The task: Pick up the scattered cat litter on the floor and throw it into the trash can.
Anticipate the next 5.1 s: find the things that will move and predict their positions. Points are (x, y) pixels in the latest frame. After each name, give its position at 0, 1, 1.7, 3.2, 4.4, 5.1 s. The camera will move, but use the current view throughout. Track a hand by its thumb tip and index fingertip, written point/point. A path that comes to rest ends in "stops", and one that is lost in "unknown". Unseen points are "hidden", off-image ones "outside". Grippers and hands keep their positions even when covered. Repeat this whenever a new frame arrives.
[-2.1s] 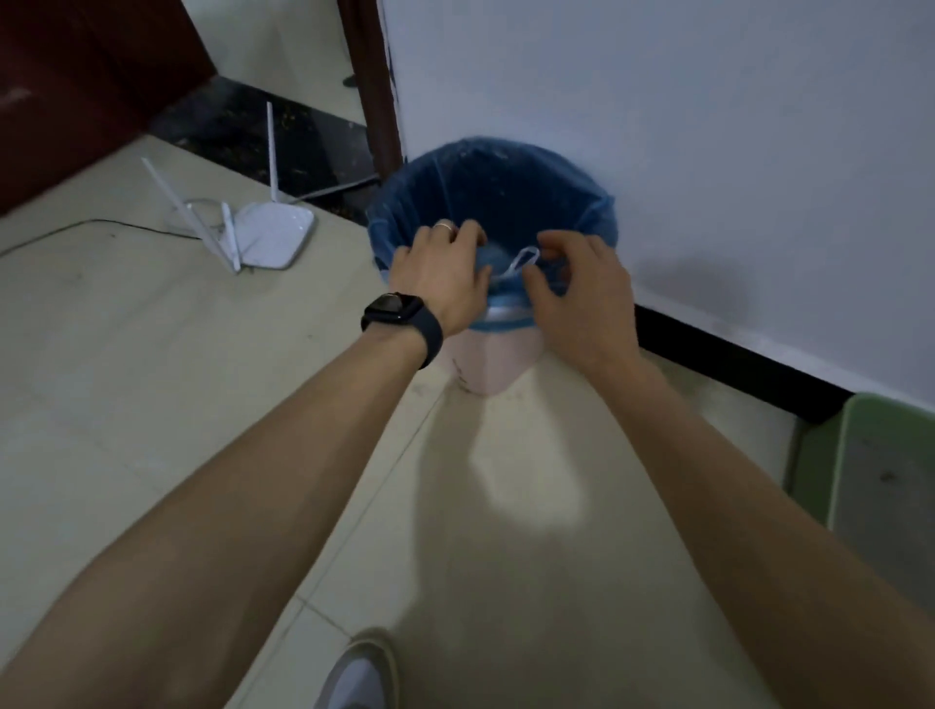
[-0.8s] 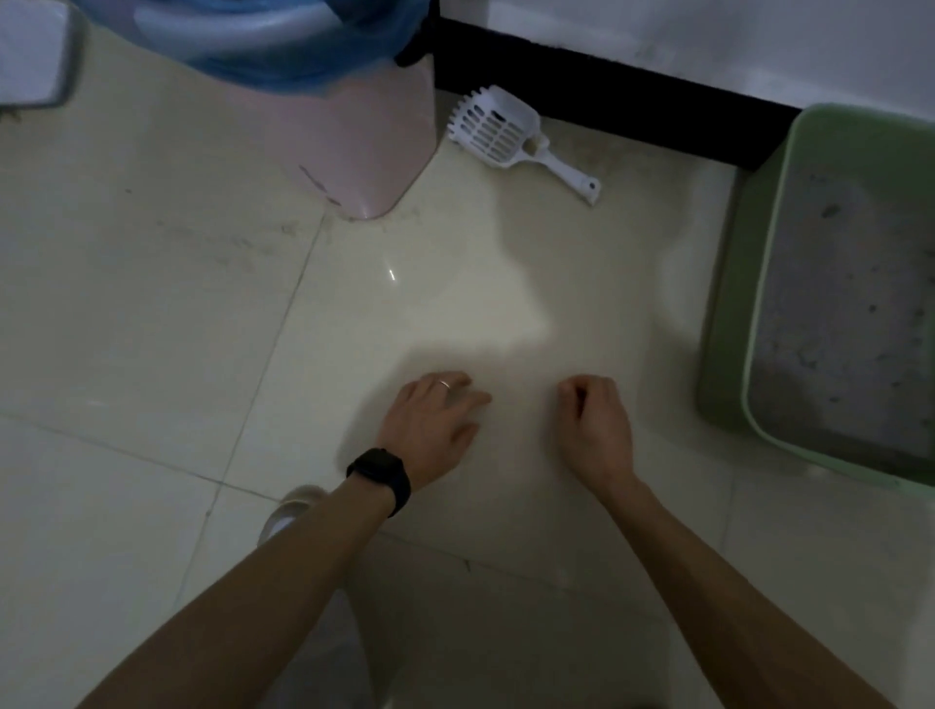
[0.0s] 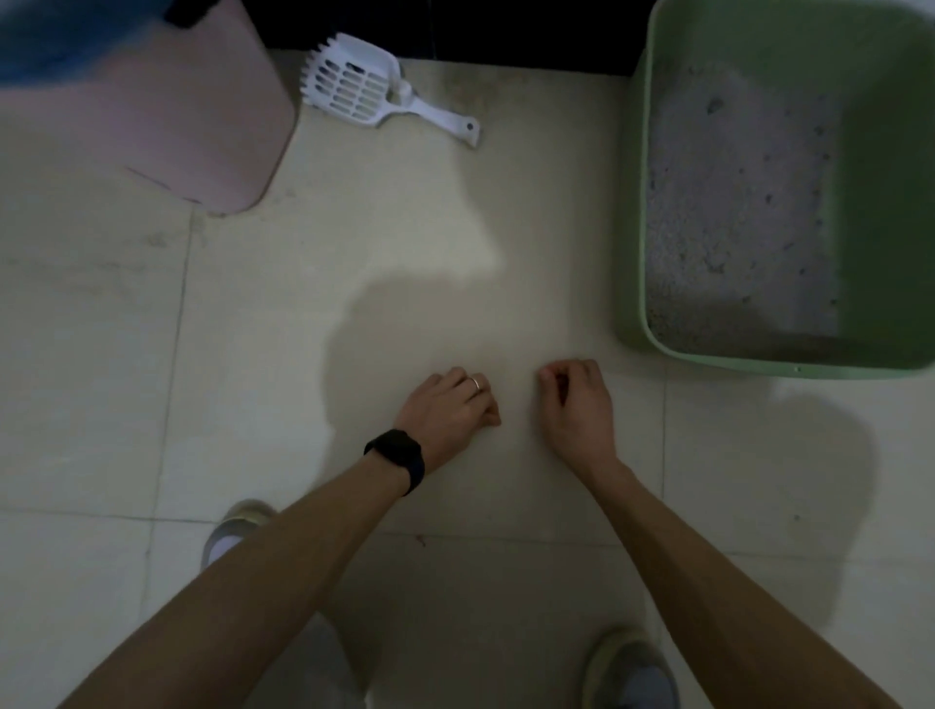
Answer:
white plastic litter scoop: (380, 94) (380, 94) (380, 94) (391, 116) (392, 327) (392, 327)
left hand: (492, 411)/(480, 413) (494, 507)/(482, 511) (384, 74)/(377, 87) (342, 185)/(337, 152) (424, 114)/(419, 112) (374, 179)/(376, 188)
right hand: (546, 374)/(549, 378) (541, 406)/(543, 409) (478, 194)/(476, 210) (445, 183)/(453, 165) (487, 150)/(534, 115) (477, 147)/(488, 124)

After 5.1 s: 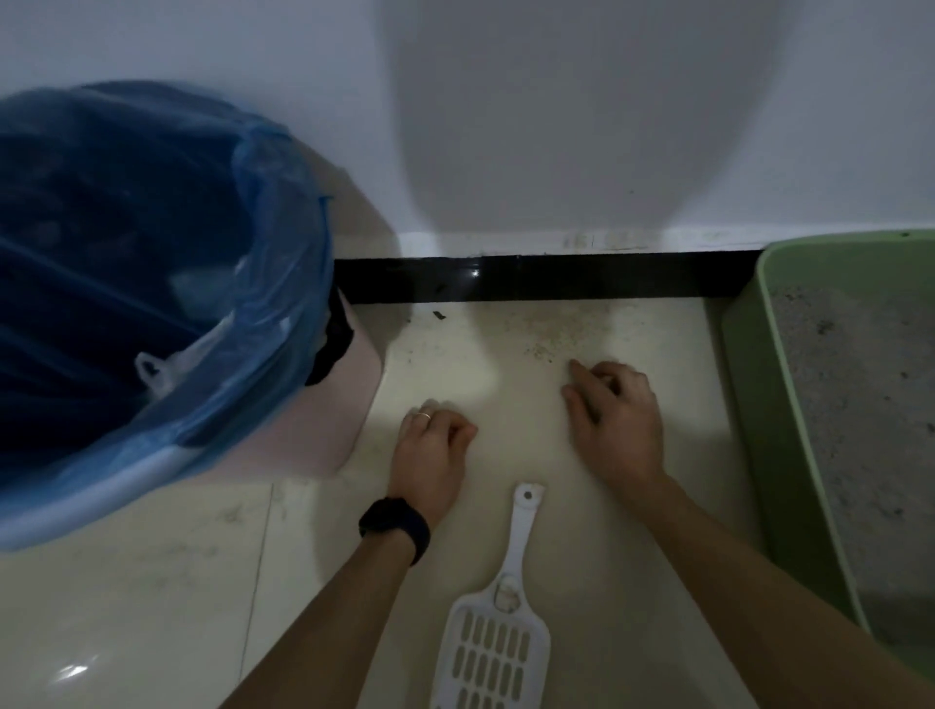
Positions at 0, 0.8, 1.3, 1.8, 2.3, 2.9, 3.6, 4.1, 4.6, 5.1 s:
left hand: (465, 429)/(466, 436) (467, 459)/(463, 462) (21, 265)/(35, 262) (300, 357)/(314, 286) (474, 384)/(432, 343) (622, 414)/(628, 370) (613, 498)/(608, 465) (608, 502)/(606, 487) (616, 491)/(619, 486) (539, 289)/(525, 270)
right hand: (573, 388)/(580, 361) (569, 407)/(581, 418) (238, 290)/(194, 270) (508, 322)/(529, 290) (606, 478)/(639, 419) (647, 463)/(650, 419) (689, 560)/(704, 513) (633, 533)/(631, 533) (675, 604)/(674, 605) (716, 312)/(707, 348)

